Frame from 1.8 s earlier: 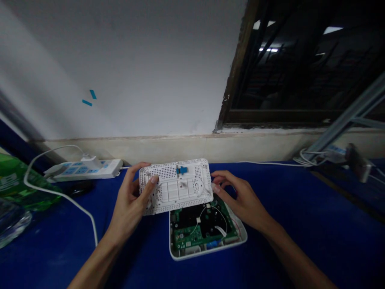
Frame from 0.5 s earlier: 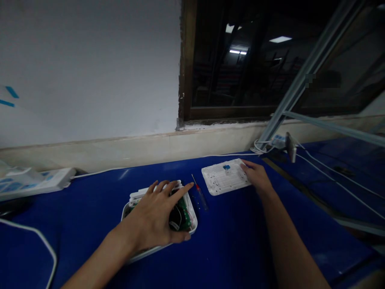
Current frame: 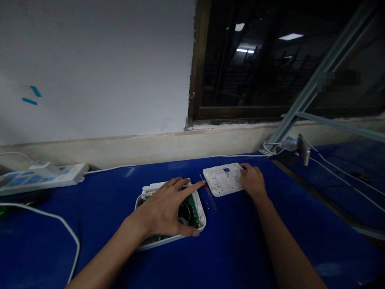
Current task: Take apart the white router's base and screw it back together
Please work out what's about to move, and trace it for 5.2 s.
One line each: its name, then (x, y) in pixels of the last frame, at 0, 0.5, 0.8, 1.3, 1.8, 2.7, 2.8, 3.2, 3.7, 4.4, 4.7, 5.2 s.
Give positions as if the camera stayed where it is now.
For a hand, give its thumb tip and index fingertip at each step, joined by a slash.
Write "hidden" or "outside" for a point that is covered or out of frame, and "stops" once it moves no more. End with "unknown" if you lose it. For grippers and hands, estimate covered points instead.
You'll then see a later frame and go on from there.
small screwdriver with clear and red handle: (209, 193) (209, 193) (207, 190) (202, 189) (199, 182) (197, 175) (193, 179) (201, 183) (199, 184) (202, 190) stops
white router shell: (171, 217) (167, 215) (166, 215) (160, 217) stops
left hand: (194, 237)/(202, 181) (151, 201)/(162, 187) (139, 199)/(155, 194) (137, 196)/(153, 195) (144, 194)/(157, 193) (152, 192)/(165, 192) (151, 193)/(164, 193) (151, 193)/(161, 191) (155, 193)/(162, 191) (154, 245)/(175, 188) stops
right hand: (243, 171)/(240, 166) (208, 190)/(214, 187) (214, 198)/(214, 195) (201, 198)/(202, 186) (196, 189)/(195, 183) (194, 177)/(190, 179) (192, 180)/(189, 185) (194, 188)/(194, 188) (199, 188)/(194, 191) (197, 193)/(195, 195) stops

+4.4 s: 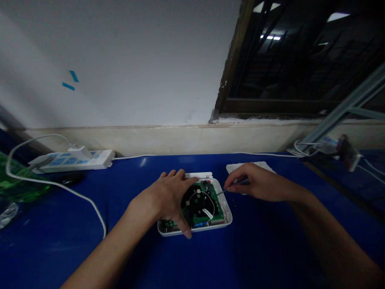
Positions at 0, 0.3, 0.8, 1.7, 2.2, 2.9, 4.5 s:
small screwdriver with clear and red handle: (232, 186) (231, 186) (231, 186) (240, 184) hidden hidden hidden
left hand: (186, 235)/(201, 181) (186, 235)/(201, 181) (185, 236)/(200, 181) (176, 226)/(201, 179) (171, 234)/(202, 185) (171, 232)/(204, 182) unknown
right hand: (228, 189)/(223, 190) (226, 190)/(224, 190) (228, 190)/(226, 190) (239, 184)/(235, 182) (226, 196)/(217, 193) (206, 190)/(205, 188) (210, 191)/(208, 194)

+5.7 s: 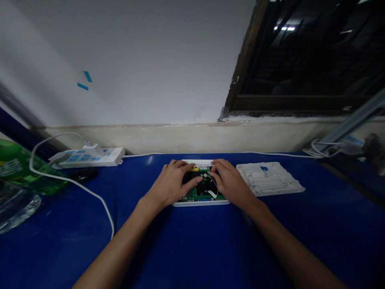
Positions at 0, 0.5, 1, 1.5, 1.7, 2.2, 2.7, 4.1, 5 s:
green circuit board: (199, 185) (201, 186) (201, 186) (201, 185) (200, 186) (201, 186) (201, 186) (200, 175) (191, 175)
white router shell: (201, 185) (202, 184) (203, 185) (203, 185) (203, 185) (203, 186) (203, 185) (191, 165) (191, 165)
left hand: (199, 181)/(196, 167) (200, 208)/(195, 163) (202, 211)/(195, 163) (200, 212)/(194, 160) (200, 211)/(192, 159) (199, 210)/(191, 159) (199, 208)/(190, 158) (184, 173)/(180, 160) (156, 149)/(167, 153)
right hand: (214, 172)/(211, 174) (213, 173)/(211, 176) (215, 171)/(214, 175) (216, 171)/(215, 175) (214, 172)/(216, 174) (214, 171)/(217, 163) (212, 176)/(212, 162) (217, 171)/(215, 162) (212, 186)/(209, 183)

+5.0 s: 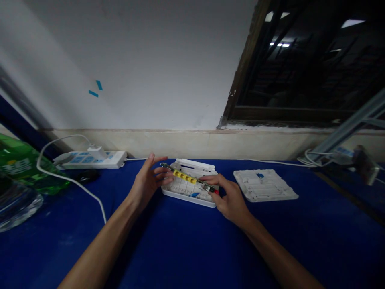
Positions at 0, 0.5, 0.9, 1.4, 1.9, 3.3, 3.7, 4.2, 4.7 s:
green circuit board: (190, 179) (184, 187) (184, 187) (189, 187) (193, 172) (190, 173) (191, 175) (192, 178) (193, 181)
left hand: (159, 154)/(168, 157) (163, 174)/(166, 159) (163, 171)/(166, 159) (170, 171)/(171, 163) (170, 176)/(173, 169) (176, 169)/(172, 169) (176, 168)/(173, 170) (179, 172)/(175, 173) (178, 177)/(176, 176)
right hand: (210, 191)/(207, 188) (210, 188)/(201, 183) (210, 188)/(201, 178) (212, 185)/(203, 178) (209, 183)/(207, 184) (207, 177)/(209, 183) (212, 174)/(210, 167) (218, 174)/(218, 173) (219, 181)/(215, 175)

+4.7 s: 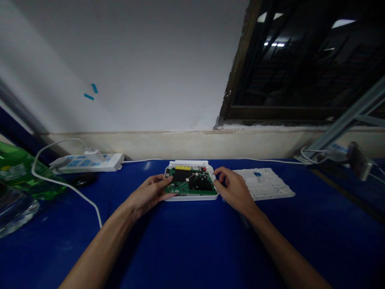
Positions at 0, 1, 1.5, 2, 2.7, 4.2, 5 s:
green circuit board: (191, 181) (190, 177) (189, 177) (190, 177) (192, 188) (193, 193) (193, 194)
white router shell: (191, 184) (191, 184) (191, 184) (191, 184) (191, 188) (192, 192) (195, 193)
left hand: (175, 178)/(174, 177) (172, 175)/(170, 172) (171, 175)/(169, 173) (172, 173)/(171, 172) (170, 172)/(171, 166) (170, 194)/(176, 172) (171, 195)/(178, 174)
right hand: (216, 180)/(213, 175) (211, 175)/(208, 171) (206, 170)/(205, 166) (208, 169)/(204, 170) (209, 175)/(206, 177) (209, 178)/(207, 181) (207, 180)/(206, 182)

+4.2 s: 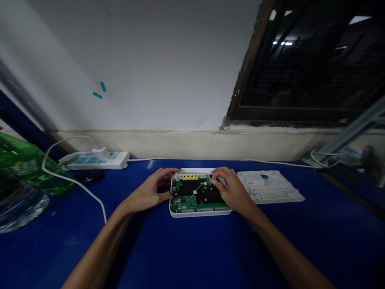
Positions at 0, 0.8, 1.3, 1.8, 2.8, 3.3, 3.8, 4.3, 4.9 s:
left hand: (175, 194)/(181, 172) (176, 195)/(184, 174) (186, 212)/(188, 176) (186, 207)/(188, 177) (188, 203)/(186, 172) (189, 200)/(187, 175) (183, 181)/(183, 177) stops

